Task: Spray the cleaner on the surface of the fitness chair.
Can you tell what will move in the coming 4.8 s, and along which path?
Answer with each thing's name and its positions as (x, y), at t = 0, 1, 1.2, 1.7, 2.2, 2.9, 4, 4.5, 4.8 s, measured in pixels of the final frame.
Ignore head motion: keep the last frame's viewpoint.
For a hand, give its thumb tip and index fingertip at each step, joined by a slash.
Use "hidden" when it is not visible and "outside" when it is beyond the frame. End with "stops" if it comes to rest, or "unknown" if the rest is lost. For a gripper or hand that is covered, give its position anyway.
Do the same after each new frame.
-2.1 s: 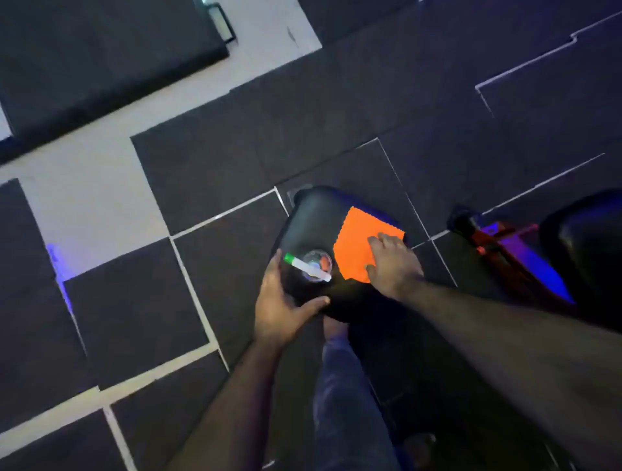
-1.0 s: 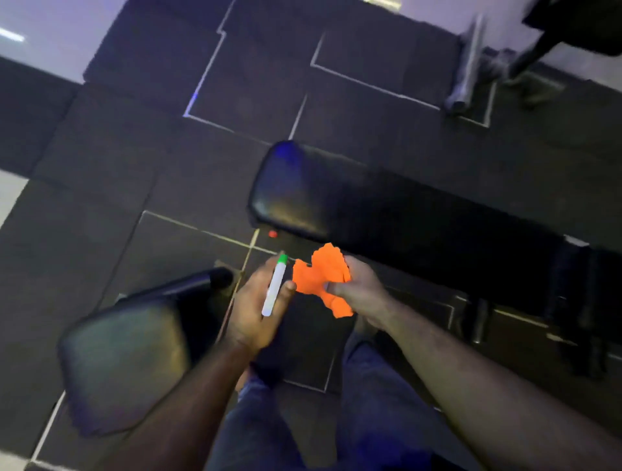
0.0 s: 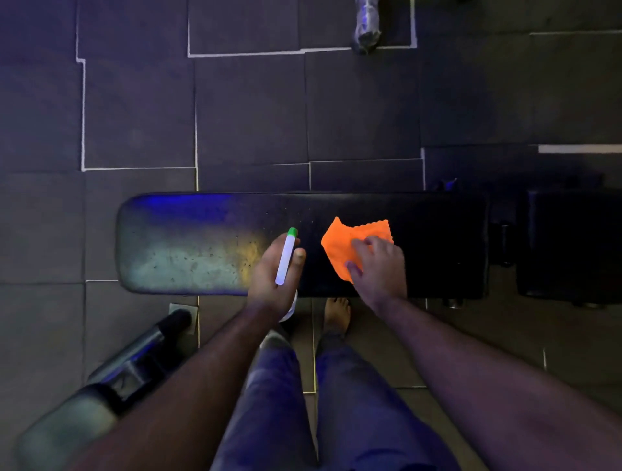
clear spray bottle with white and green trigger: (287, 272) (163, 353) (153, 337) (155, 302) (183, 302) (228, 309) (309, 226) (341, 217) (341, 217)
orange rag: (356, 247) (353, 250) (353, 250) (353, 250) (353, 250) (353, 250) (366, 247) (362, 274) (292, 284)
left hand: (295, 245)/(299, 238) (131, 289)/(152, 312) (121, 275)/(138, 294) (144, 234)/(148, 257) (180, 237)/(187, 256) (242, 268)/(233, 291) (319, 193)/(321, 200) (349, 231)/(317, 189) (285, 279)/(287, 278)
right hand: (351, 266)/(359, 244) (217, 281)/(198, 256) (219, 283)/(201, 257) (219, 283)/(202, 253) (248, 281)/(238, 249) (295, 286)/(285, 251) (371, 266)/(375, 233) (366, 292)/(374, 260) (296, 305)/(298, 266)

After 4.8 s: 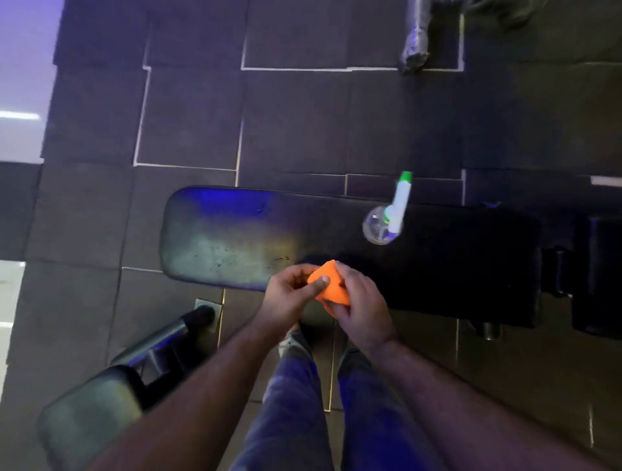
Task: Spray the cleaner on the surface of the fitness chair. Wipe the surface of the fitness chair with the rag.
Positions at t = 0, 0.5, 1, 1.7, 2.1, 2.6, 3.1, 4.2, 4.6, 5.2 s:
orange rag: (330, 284) (193, 256) (188, 252) (175, 234) (178, 236) (192, 213) (211, 207) (207, 253) (261, 266) (279, 254)
left hand: (324, 278)/(326, 277) (172, 248)/(173, 241) (215, 244)/(176, 228) (171, 216)/(153, 213) (176, 220)/(154, 209) (198, 213)/(182, 188) (220, 204)/(211, 179) (217, 250)/(202, 224) (264, 285)/(268, 253) (282, 269)/(298, 237)
right hand: (331, 306)/(337, 267) (227, 262)/(223, 243) (242, 264)/(249, 223) (249, 264)/(253, 224) (251, 264)/(254, 224) (247, 264)/(252, 224) (305, 252)/(327, 222) (308, 252)/(326, 223) (339, 289)/(362, 264) (345, 292)/(366, 267)

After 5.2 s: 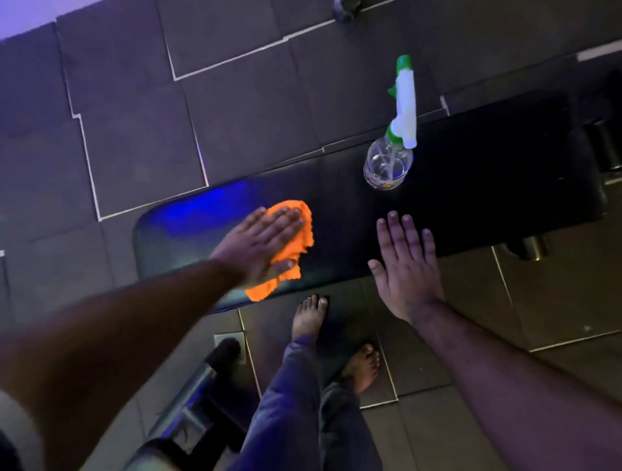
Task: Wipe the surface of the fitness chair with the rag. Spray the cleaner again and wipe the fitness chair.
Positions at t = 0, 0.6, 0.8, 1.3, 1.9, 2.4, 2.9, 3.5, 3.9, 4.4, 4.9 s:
clear spray bottle with white and green trigger: (394, 141) (394, 141) (394, 141) (380, 141) (442, 305) (477, 313) (588, 291) (584, 195) (491, 225) (452, 241) (313, 168)
orange rag: (283, 245) (318, 251) (333, 217) (328, 220) (323, 212) stops
left hand: (292, 259)/(297, 216) (330, 263)/(329, 220) (358, 212)/(326, 177) (343, 231)/(338, 183) (387, 229)/(395, 183) (410, 235)/(407, 190) (490, 227)/(500, 177) (462, 191)/(470, 165) (387, 194)/(396, 159) (328, 201)/(325, 171) (329, 205)/(306, 172)
right hand: (374, 259)/(388, 221) (399, 242)/(404, 217) (406, 233)/(405, 217) (362, 122)/(375, 88) (434, 259)/(432, 246) (476, 261)/(477, 273) (597, 226)/(593, 230) (586, 129)/(575, 132) (467, 163)/(478, 168) (416, 188)/(421, 197) (275, 158)/(290, 116)

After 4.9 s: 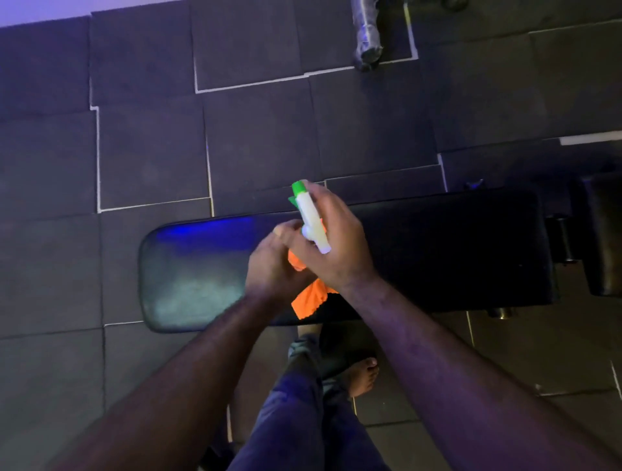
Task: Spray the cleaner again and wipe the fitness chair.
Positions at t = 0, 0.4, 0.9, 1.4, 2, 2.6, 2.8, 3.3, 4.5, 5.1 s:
clear spray bottle with white and green trigger: (313, 225) (217, 236) (211, 235) stops
orange rag: (311, 282) (311, 282) (317, 268) (415, 259) (515, 270) (521, 243) (484, 279) (510, 222) (409, 214) (387, 225)
left hand: (322, 263)/(306, 229) (250, 250)/(224, 236) (283, 297)/(232, 261) (372, 257)/(340, 224) (408, 287)/(400, 239) (411, 287)/(400, 238) (408, 284)/(399, 239) (402, 262)/(385, 224) (333, 229)/(322, 208) (290, 221)/(285, 204)
right hand: (284, 227)/(301, 192) (317, 251)/(303, 233) (307, 275)/(308, 241) (404, 254)/(433, 232) (516, 252)/(555, 245) (526, 227)/(562, 222) (464, 271)/(502, 262) (499, 204)/(537, 194) (382, 205)/(416, 183) (360, 218)/(394, 197)

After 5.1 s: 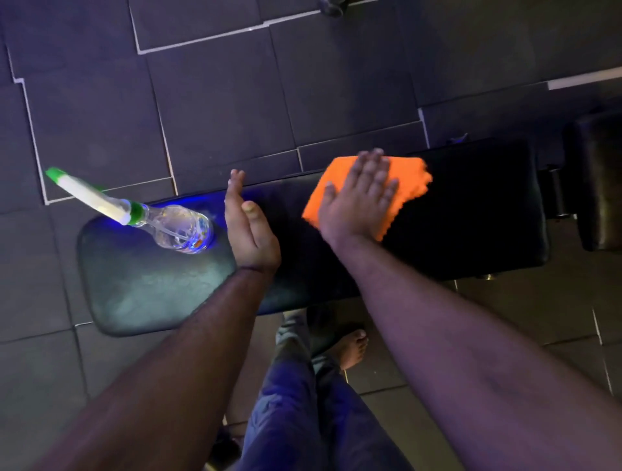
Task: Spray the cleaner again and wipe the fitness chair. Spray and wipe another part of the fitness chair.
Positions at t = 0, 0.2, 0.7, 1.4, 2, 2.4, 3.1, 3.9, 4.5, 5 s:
clear spray bottle with white and green trigger: (151, 218) (151, 218) (151, 218) (248, 200) (513, 210) (517, 186) (621, 181) (495, 212) (420, 189) (253, 216)
orange rag: (364, 192) (302, 243) (352, 246) (352, 234) stops
left hand: (246, 197)/(240, 176) (245, 194)/(241, 167) (194, 264)/(180, 278) (262, 193)/(244, 173) outside outside outside outside (573, 121)/(562, 103) (268, 160)/(245, 141)
right hand: (333, 187)/(370, 159) (271, 262)/(268, 222) (320, 276)/(332, 236) (344, 289)/(335, 251) outside outside outside outside (529, 246)/(531, 202) (349, 237)/(344, 189)

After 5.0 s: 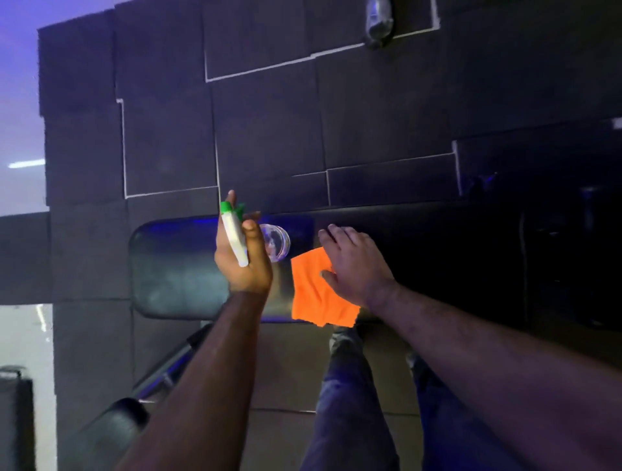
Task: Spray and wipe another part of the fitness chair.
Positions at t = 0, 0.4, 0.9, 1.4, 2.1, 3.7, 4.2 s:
clear spray bottle with white and green trigger: (258, 239) (261, 239) (226, 240) stops
orange rag: (324, 286) (324, 287) (489, 273) outside outside outside outside
left hand: (243, 214)/(232, 194) (263, 260)/(239, 257) (456, 258)/(434, 285) outside/(621, 269) (607, 289)/outside (563, 233)/(554, 193) outside
right hand: (322, 272)/(325, 230) (321, 269)/(309, 251) (481, 261)/(477, 248) outside outside (609, 189)/(618, 163) (587, 311)/(607, 282)

